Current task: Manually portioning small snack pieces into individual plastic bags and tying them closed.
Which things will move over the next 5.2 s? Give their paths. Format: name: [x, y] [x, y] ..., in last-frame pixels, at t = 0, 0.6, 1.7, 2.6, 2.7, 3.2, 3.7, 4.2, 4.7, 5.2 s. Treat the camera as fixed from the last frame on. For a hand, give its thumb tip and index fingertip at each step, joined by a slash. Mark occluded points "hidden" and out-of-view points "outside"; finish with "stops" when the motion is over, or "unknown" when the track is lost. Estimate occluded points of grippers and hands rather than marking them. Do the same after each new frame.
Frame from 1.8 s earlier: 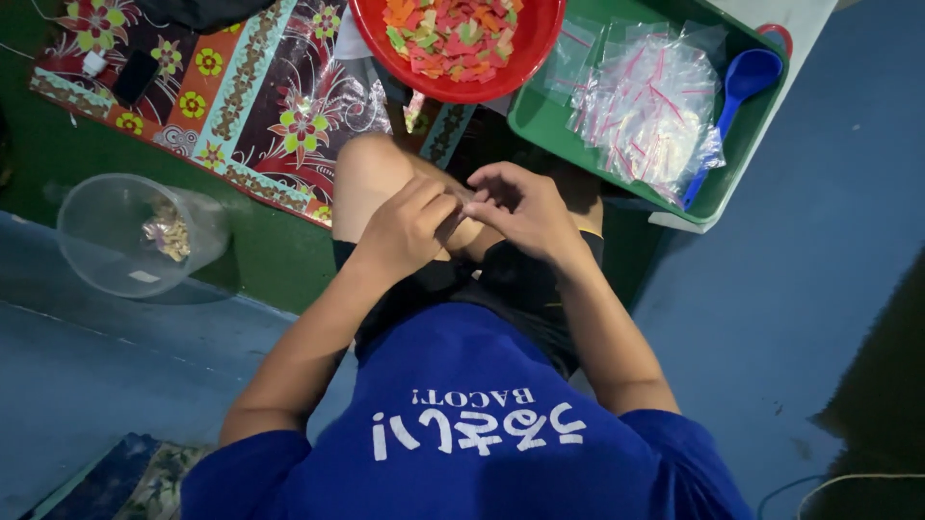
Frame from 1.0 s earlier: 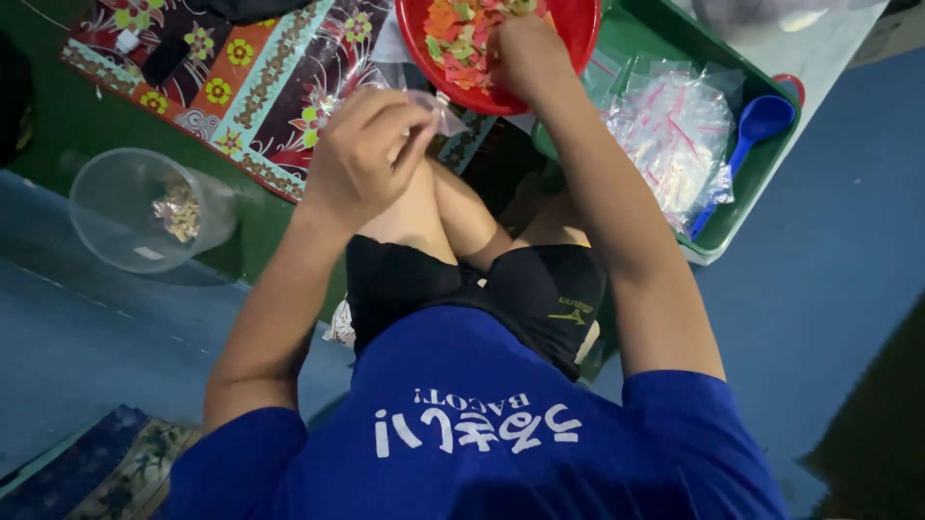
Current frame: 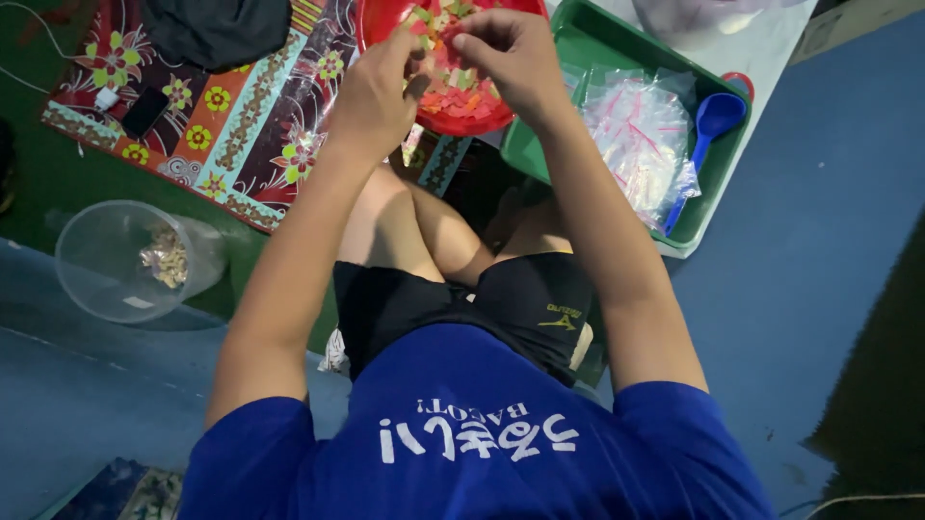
small clear zip bag: [432, 62] [438, 68] [468, 179] [781, 65] outside hidden hidden hidden hidden hidden
small clear zip bag: hidden hidden hidden hidden hidden hidden hidden [550, 155] [468, 205] [471, 210]
left hand: [422, 80]/[418, 52] [430, 83]/[418, 47] [468, 184]/[466, 176] [456, 205]/[453, 175] [446, 213]/[451, 189] [458, 231]/[459, 211] [475, 231]/[477, 212] [461, 211]/[456, 166] [461, 225]/[450, 206] [458, 235]/[455, 222]
right hand: [461, 44]/[454, 38] [460, 76]/[451, 54] [475, 184]/[476, 177] [786, 128]/[771, 111] [886, 185]/outside [612, 44]/[641, 22] [600, 109]/[606, 107] [563, 122]/[573, 109] [487, 188]/[488, 179] [476, 205]/[476, 201]

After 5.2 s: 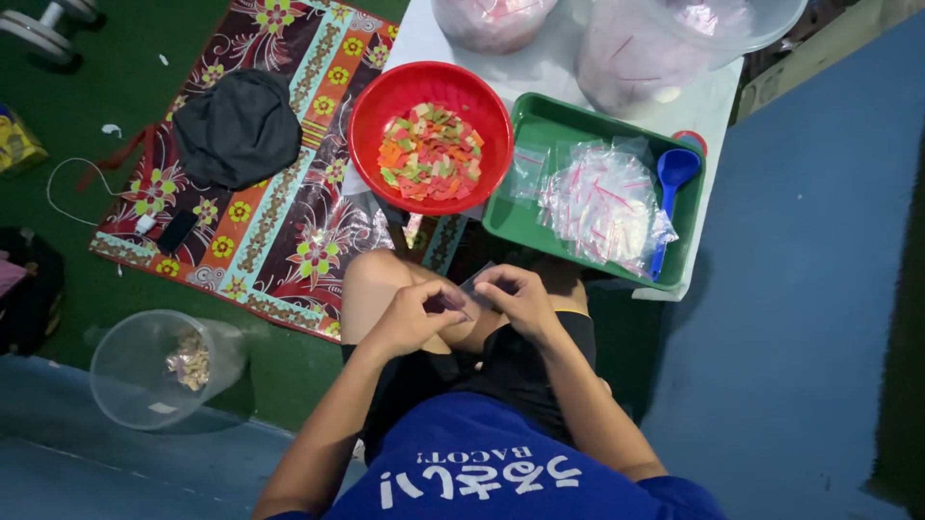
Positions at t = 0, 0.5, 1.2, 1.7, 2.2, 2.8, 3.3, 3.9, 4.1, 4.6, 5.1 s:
small clear zip bag: [471, 293] [460, 287] [453, 272] [458, 286] [456, 298] [403, 248] [376, 221] [399, 186] [401, 179] [409, 180] [408, 186]
left hand: [462, 317]/[458, 306] [452, 302]/[455, 288] [455, 305]/[450, 299] [450, 293]/[449, 293] [451, 317]/[452, 297] [388, 261]/[389, 250] [365, 237]/[362, 227] [387, 201]/[386, 193] [391, 193]/[391, 190] [410, 189]/[399, 164] [402, 187]/[391, 172]
right hand: [476, 287]/[475, 283] [465, 289]/[477, 260] [449, 301]/[468, 292] [460, 289]/[462, 282] [468, 300]/[466, 295] [442, 196]/[436, 180] [428, 188]/[427, 182] [445, 168]/[442, 162] [446, 162]/[443, 155] [423, 173]/[416, 159] [456, 186]/[452, 173]

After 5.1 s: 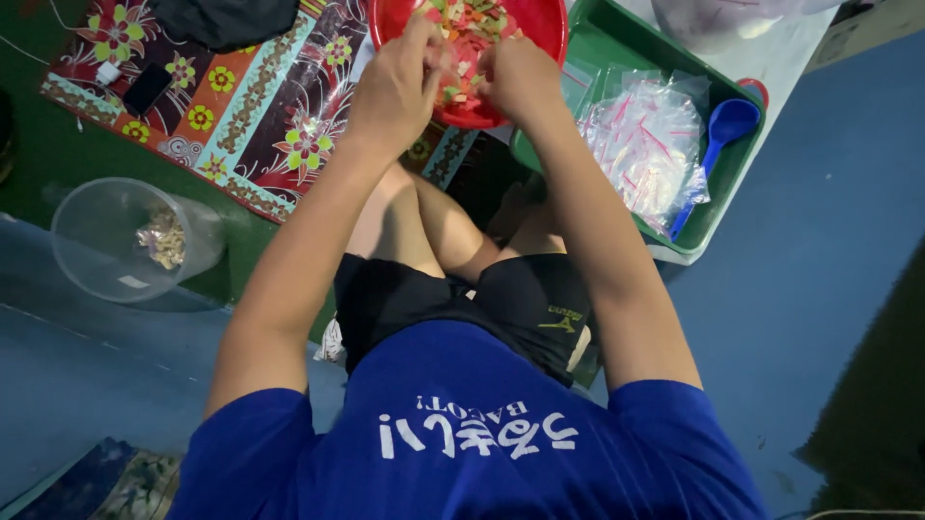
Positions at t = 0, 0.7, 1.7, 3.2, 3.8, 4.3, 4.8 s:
small clear zip bag: [449, 69] [437, 62] [474, 79] hidden hidden hidden hidden
small clear zip bag: hidden hidden hidden hidden hidden [645, 133] [496, 194]
left hand: [440, 70]/[434, 44] [430, 71]/[424, 45] [459, 89]/[462, 73] [480, 230]/[484, 213] [473, 246]/[477, 230] [470, 245]/[475, 229] [477, 206]/[479, 177]
right hand: [491, 90]/[489, 73] [475, 56]/[471, 44] [488, 91]/[486, 81] unknown

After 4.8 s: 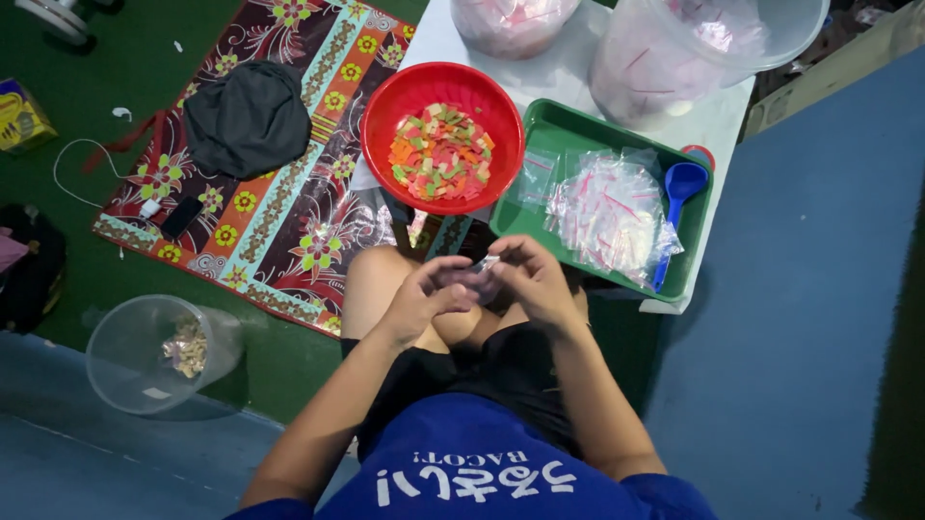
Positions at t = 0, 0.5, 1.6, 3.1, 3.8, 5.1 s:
small clear zip bag: [478, 276] [487, 289] [460, 290] [451, 303] [464, 302] [433, 266]
left hand: [464, 289]/[463, 263] [463, 308]/[465, 292] [463, 314]/[457, 309] [450, 301]/[446, 308] [456, 322]/[454, 305] [428, 282]/[433, 272]
right hand: [492, 265]/[493, 246] [498, 279]/[506, 254] [462, 305]/[468, 301] [453, 302]/[450, 298] [468, 302]/[466, 298] [465, 219]/[462, 207]

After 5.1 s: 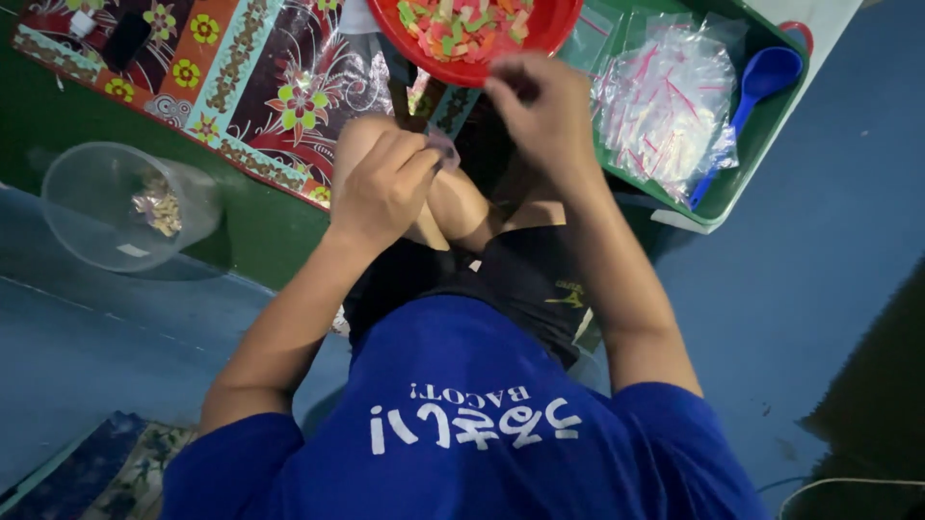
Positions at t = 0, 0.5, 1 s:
small clear zip bag: [441, 150] [415, 130] [397, 18]
left hand: [432, 170]/[441, 158] [410, 143]/[411, 128] [398, 37]/[395, 27]
right hand: [491, 89]/[489, 71] [482, 49]/[482, 30] [493, 30]/[487, 11]

